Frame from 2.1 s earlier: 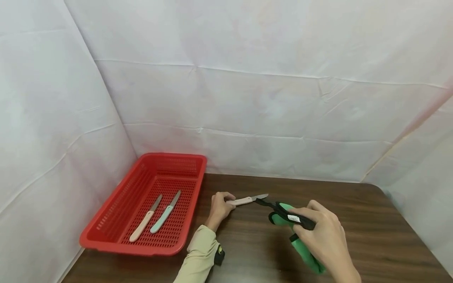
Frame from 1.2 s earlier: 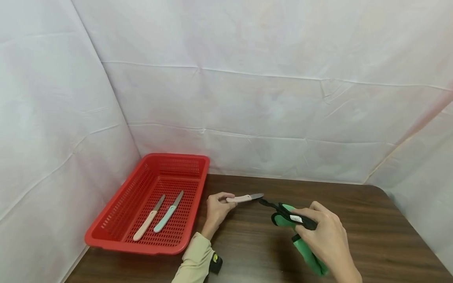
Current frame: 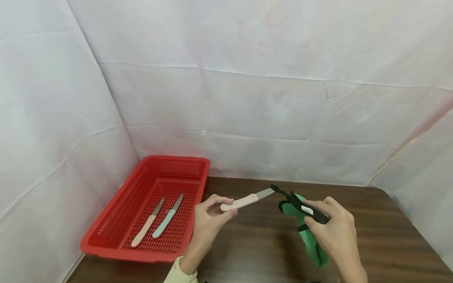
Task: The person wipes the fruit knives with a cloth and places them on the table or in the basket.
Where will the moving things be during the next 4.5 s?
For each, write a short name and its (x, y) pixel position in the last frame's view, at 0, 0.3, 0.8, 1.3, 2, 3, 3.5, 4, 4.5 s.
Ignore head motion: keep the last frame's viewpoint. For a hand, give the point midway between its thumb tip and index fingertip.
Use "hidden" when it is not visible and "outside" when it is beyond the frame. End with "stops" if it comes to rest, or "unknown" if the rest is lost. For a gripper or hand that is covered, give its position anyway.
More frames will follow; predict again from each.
pink-handled fruit knife: (248, 200) (250, 210) (247, 217) (252, 218) (255, 222) (245, 216) (248, 223) (257, 217) (261, 223)
green cloth with black trim: (305, 221) (302, 218) (293, 214) (280, 214) (275, 216) (296, 216) (302, 214) (283, 214) (282, 215)
left hand: (233, 208) (229, 219) (224, 228) (229, 230) (230, 232) (220, 224) (224, 229) (234, 227) (236, 232)
right hand: (307, 212) (306, 210) (296, 212) (281, 218) (273, 229) (297, 217) (302, 214) (281, 221) (281, 220)

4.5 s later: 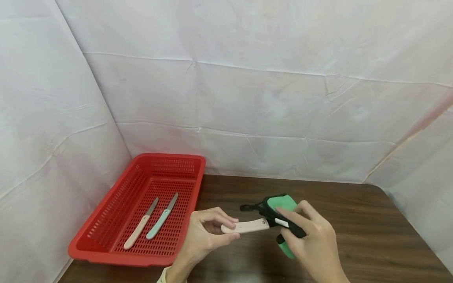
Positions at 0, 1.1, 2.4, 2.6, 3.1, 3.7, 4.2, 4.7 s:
pink-handled fruit knife: (260, 225) (250, 216) (250, 219) (249, 220) (248, 221) (258, 223) (256, 223) (246, 214)
green cloth with black trim: (282, 216) (294, 215) (288, 217) (289, 218) (295, 217) (280, 217) (281, 218) (298, 220)
left hand: (234, 234) (223, 220) (222, 224) (221, 224) (221, 226) (232, 230) (227, 230) (218, 219)
right hand: (281, 221) (294, 216) (288, 222) (289, 222) (295, 219) (276, 227) (280, 227) (297, 221)

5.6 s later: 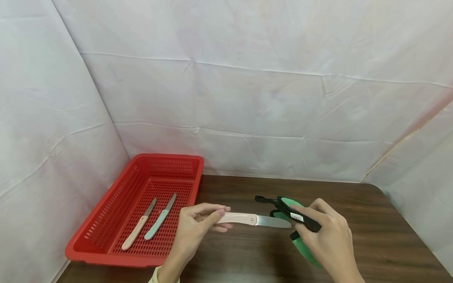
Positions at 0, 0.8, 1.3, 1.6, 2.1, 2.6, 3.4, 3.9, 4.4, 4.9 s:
green cloth with black trim: (297, 220) (276, 219) (275, 219) (286, 220) (291, 219) (276, 221) (288, 219) (291, 220) (280, 220) (277, 220)
left hand: (222, 213) (230, 221) (229, 224) (222, 220) (223, 222) (229, 224) (222, 221) (223, 223) (229, 227) (227, 227)
right hand: (295, 218) (274, 224) (272, 228) (284, 224) (290, 219) (273, 227) (286, 221) (291, 219) (277, 226) (274, 228)

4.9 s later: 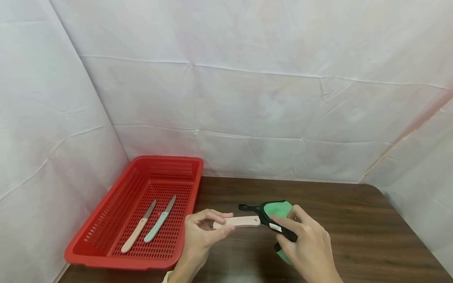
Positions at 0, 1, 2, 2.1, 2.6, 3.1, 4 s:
pink-handled fruit knife: (252, 221) (246, 216) (249, 217) (247, 217) (242, 212) (237, 207) (224, 195)
green cloth with black trim: (277, 221) (295, 218) (281, 220) (283, 220) (289, 220) (291, 220) (297, 220)
left hand: (227, 228) (221, 226) (224, 227) (223, 225) (217, 219) (213, 214) (203, 210)
right hand: (274, 229) (295, 219) (277, 227) (281, 225) (288, 221) (290, 221) (297, 220)

